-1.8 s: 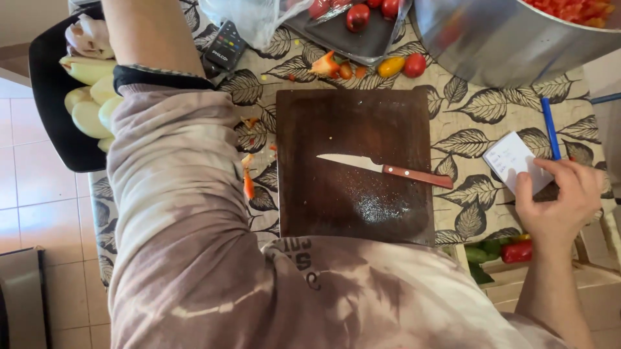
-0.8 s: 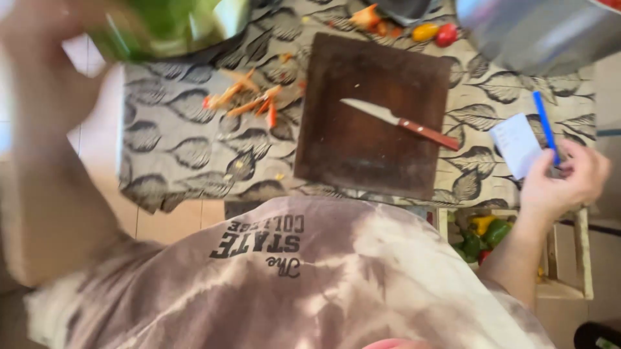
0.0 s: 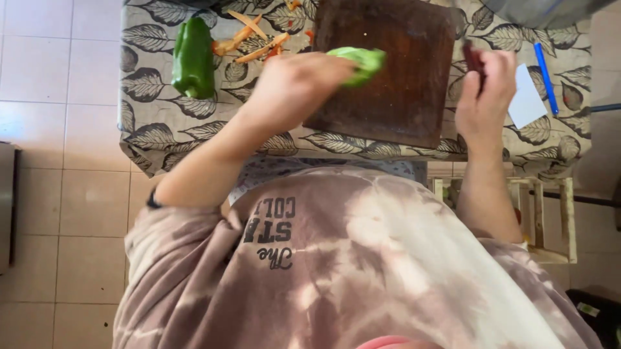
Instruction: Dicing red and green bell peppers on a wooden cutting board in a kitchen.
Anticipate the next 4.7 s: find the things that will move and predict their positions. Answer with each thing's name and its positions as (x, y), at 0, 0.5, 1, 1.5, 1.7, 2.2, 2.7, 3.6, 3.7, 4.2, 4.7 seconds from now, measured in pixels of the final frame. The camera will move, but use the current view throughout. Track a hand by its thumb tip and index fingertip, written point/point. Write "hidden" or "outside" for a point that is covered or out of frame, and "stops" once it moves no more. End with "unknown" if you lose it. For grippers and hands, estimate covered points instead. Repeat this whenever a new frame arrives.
wooden-handled knife: (467, 47) (482, 58) (458, 57) (429, 59) (419, 54) (454, 72) (418, 47) (418, 58) (415, 56) (435, 67) (440, 109)
green bell pepper half: (357, 65) (382, 63) (391, 66) (392, 64) (390, 66) (397, 65) (392, 60) (395, 67) (395, 65) (401, 65) (401, 66)
left hand: (334, 81)/(345, 75) (368, 76)/(375, 70) (370, 71)/(378, 38) (398, 156)/(406, 80) (400, 155)/(406, 80) (401, 154)/(398, 77) (401, 155)/(397, 77) (397, 163)/(403, 87) (397, 162)/(403, 87) (392, 163)/(403, 87) (388, 159)/(400, 88)
right hand: (467, 73)/(470, 58) (470, 85)/(474, 61) (462, 94)/(466, 61) (433, 85)/(426, 59) (425, 77)/(414, 57) (454, 103)/(447, 80) (417, 70)/(410, 47) (420, 86)/(412, 61) (419, 84)/(410, 60) (440, 100)/(431, 77) (452, 133)/(435, 109)

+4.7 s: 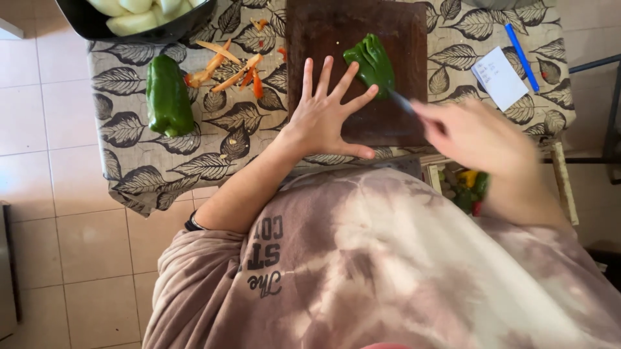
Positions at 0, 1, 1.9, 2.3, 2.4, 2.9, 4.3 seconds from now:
wooden-handled knife: (412, 110) (418, 99) (382, 79) (373, 77) (368, 71) (394, 97) (445, 86)
green bell pepper half: (372, 65) (369, 68) (374, 70) (375, 68) (374, 65) (376, 67) (347, 66)
left hand: (371, 160)/(374, 87) (368, 161)/(369, 84) (378, 153)/(360, 75) (378, 149)/(360, 73) (378, 148)/(359, 72) (380, 145)/(360, 70) (363, 80)/(321, 70)
right hand: (432, 127)/(412, 103) (434, 128)/(417, 103) (399, 106)/(384, 76) (390, 100)/(374, 73) (393, 97)/(375, 73) (412, 122)/(395, 94) (455, 110)/(451, 79)

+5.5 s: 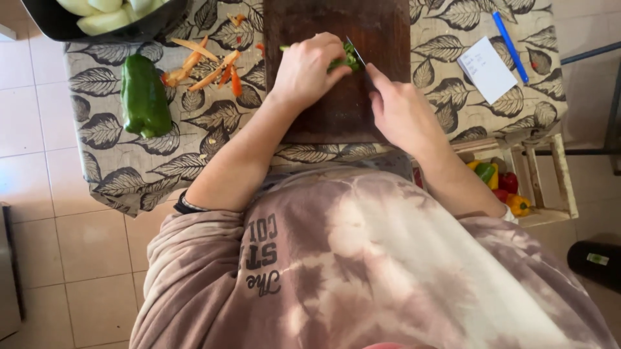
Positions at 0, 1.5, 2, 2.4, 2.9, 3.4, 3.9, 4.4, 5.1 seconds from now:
wooden-handled knife: (363, 64) (374, 71) (370, 51) (362, 50) (380, 58) (377, 67) (365, 55) (368, 62) (371, 80)
green bell pepper half: (338, 58) (346, 60) (350, 51) (349, 55) (354, 56) (353, 51) (354, 49) (343, 70) (345, 62)
left hand: (346, 71)/(340, 57) (357, 72)/(352, 60) (359, 66)/(355, 62) (356, 66)/(354, 64) (359, 69)/(354, 53) (359, 62)/(351, 60) (356, 64)/(350, 61) (345, 84)/(340, 63) (344, 72)/(338, 66)
right hand: (375, 93)/(370, 61) (388, 101)/(380, 72) (384, 82)/(375, 52) (378, 84)/(367, 54) (395, 94)/(384, 64) (395, 98)/(383, 70) (383, 89)/(370, 56) (384, 94)/(373, 65) (389, 105)/(375, 80)

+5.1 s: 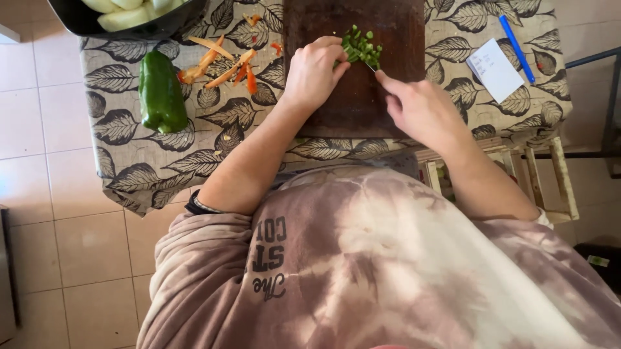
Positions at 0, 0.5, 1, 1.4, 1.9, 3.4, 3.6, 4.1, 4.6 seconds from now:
wooden-handled knife: (374, 70) (366, 62) (348, 49) (365, 56) (340, 42) (370, 84) (378, 65) (385, 59) (384, 63)
green bell pepper half: (347, 53) (347, 50) (344, 46) (338, 50) (337, 48) (335, 52) (332, 57) (335, 58) (343, 59)
left hand: (347, 63)/(341, 57) (346, 59)/(338, 55) (344, 61)/(336, 54) (341, 63)/(330, 30) (336, 58)/(324, 52) (322, 65)/(311, 62) (330, 83)/(318, 73) (333, 47)/(330, 33) (333, 36)/(336, 36)
right hand: (392, 95)/(378, 69) (385, 89)/(370, 64) (368, 77)/(354, 52) (382, 86)/(369, 59) (359, 71)/(347, 44) (387, 99)/(370, 76) (401, 92)/(382, 69) (405, 79)/(389, 59) (410, 82)/(392, 64)

